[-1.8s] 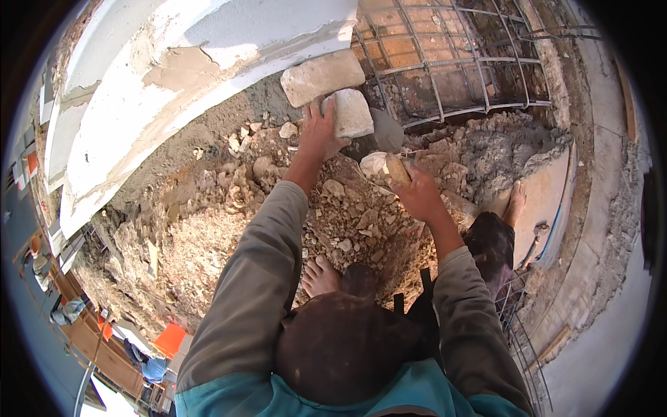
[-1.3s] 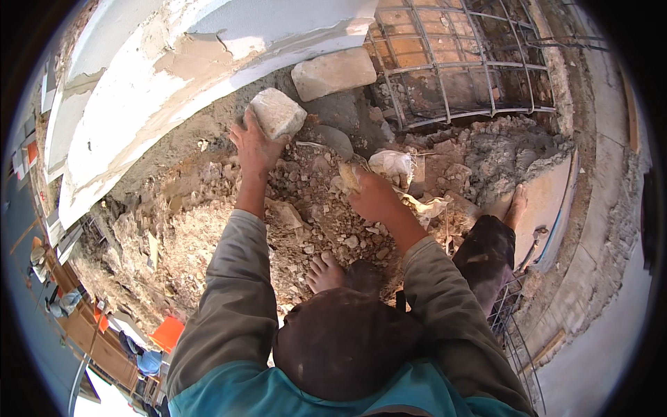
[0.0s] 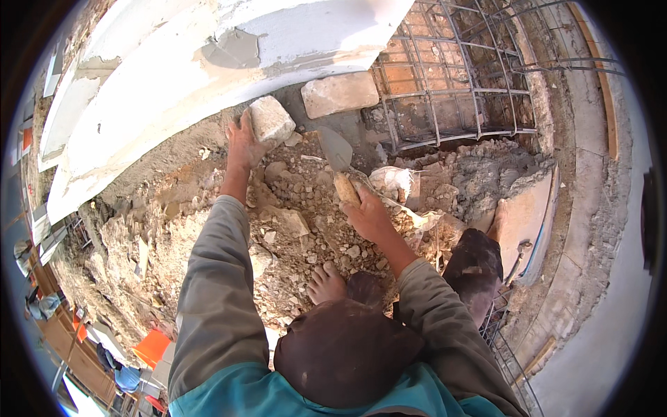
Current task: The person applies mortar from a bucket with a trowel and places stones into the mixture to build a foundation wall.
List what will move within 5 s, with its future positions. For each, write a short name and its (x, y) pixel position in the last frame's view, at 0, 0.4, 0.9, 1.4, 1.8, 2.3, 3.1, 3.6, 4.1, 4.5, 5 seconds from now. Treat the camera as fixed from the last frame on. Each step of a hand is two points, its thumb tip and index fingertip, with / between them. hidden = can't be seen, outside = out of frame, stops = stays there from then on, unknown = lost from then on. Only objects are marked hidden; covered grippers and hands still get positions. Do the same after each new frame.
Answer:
small white stone block: (271, 121) (273, 117) (265, 124) (265, 124) (265, 124) (262, 116) (361, 95) (351, 93) stops
long flat beige stone: (340, 94) (340, 94) (344, 92) (346, 123) (339, 136) stops
wooden-handled trowel: (340, 167) (331, 158) (436, 201) (441, 195) (426, 173) (435, 183) (429, 169) (382, 120) stops
left hand: (272, 141)/(246, 108) (282, 132)/(264, 100) (337, 113)/(336, 75) (332, 148)/(336, 102) (331, 162)/(334, 117) (283, 118)/(233, 123) (342, 119)/(366, 78) (335, 114)/(354, 82) (332, 99)/(319, 97) (334, 104)/(323, 101) (343, 111)/(326, 95)
right hand: (344, 206)/(353, 186) (340, 196)/(348, 182) (429, 246)/(437, 229) (435, 240)/(440, 224) (421, 221)/(427, 205) (429, 222)/(432, 211) (422, 208)/(423, 196) (384, 151)/(392, 135) (380, 149)/(387, 139) (379, 148)/(385, 139) (381, 147)/(388, 131)

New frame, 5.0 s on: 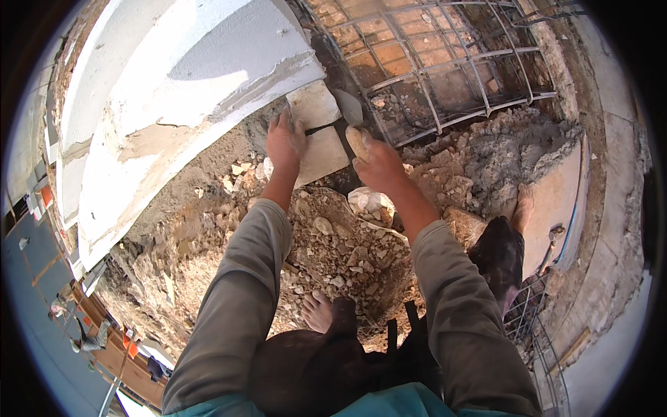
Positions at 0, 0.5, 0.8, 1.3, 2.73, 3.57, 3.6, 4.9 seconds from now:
wooden-handled trowel: (352, 122) (347, 124) (346, 121) (371, 107) (344, 115) (354, 106) (342, 107) (380, 105)
left hand: (310, 127)/(290, 113) (328, 172)/(309, 120) (327, 169)/(304, 119) (325, 166)/(300, 118) (284, 123)/(297, 103) (290, 120)/(298, 102) (288, 121)/(296, 102) (287, 124)/(291, 109)
right hand: (357, 160)/(365, 138) (351, 165)/(355, 141) (352, 157)/(361, 135) (359, 146)/(368, 130) (348, 153)/(355, 133) (355, 125)/(354, 121) (352, 124)/(350, 121) (341, 101)/(351, 93)

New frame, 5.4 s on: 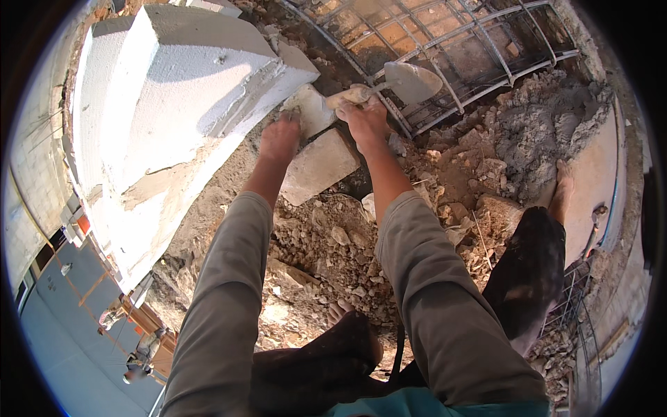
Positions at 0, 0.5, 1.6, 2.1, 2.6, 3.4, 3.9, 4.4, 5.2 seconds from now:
wooden-handled trowel: (388, 88) (444, 121) (453, 145) (321, 209) (510, 266) hidden hidden hidden hidden
left hand: (292, 127)/(295, 106) (297, 126)/(294, 112) (294, 184)/(284, 156) (296, 185)/(287, 158) (291, 187)/(276, 160) outside outside outside (560, 388)/(544, 385)
right hand: (342, 99)/(351, 88) (394, 122)/(402, 113) (397, 148)/(404, 140) (297, 211)/(292, 191) (452, 278)/(457, 263) unknown

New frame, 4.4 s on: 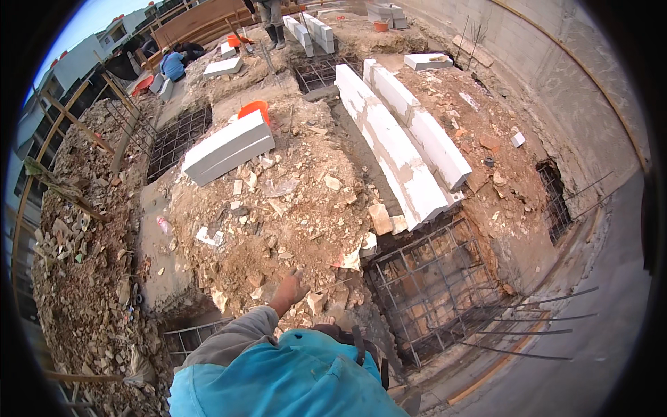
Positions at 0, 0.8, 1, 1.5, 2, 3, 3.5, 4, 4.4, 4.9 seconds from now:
wooden-handled trowel: (411, 406) (417, 381) (411, 385) (416, 369) (421, 374) (407, 383) stops
left hand: (308, 288)/(300, 271) (273, 345)/(263, 335) (263, 356)/(252, 349) (261, 364)/(253, 358) (258, 352)/(249, 345) (257, 349)/(251, 342) (258, 351)/(253, 346) (256, 344)/(253, 338) (257, 347)/(251, 342) (261, 350)/(254, 344)
right hand: (396, 389)/(404, 386) (409, 394)/(417, 389) (405, 399)/(413, 394) (414, 383)/(422, 375) (416, 387)/(424, 380) (403, 393)/(409, 390) stops

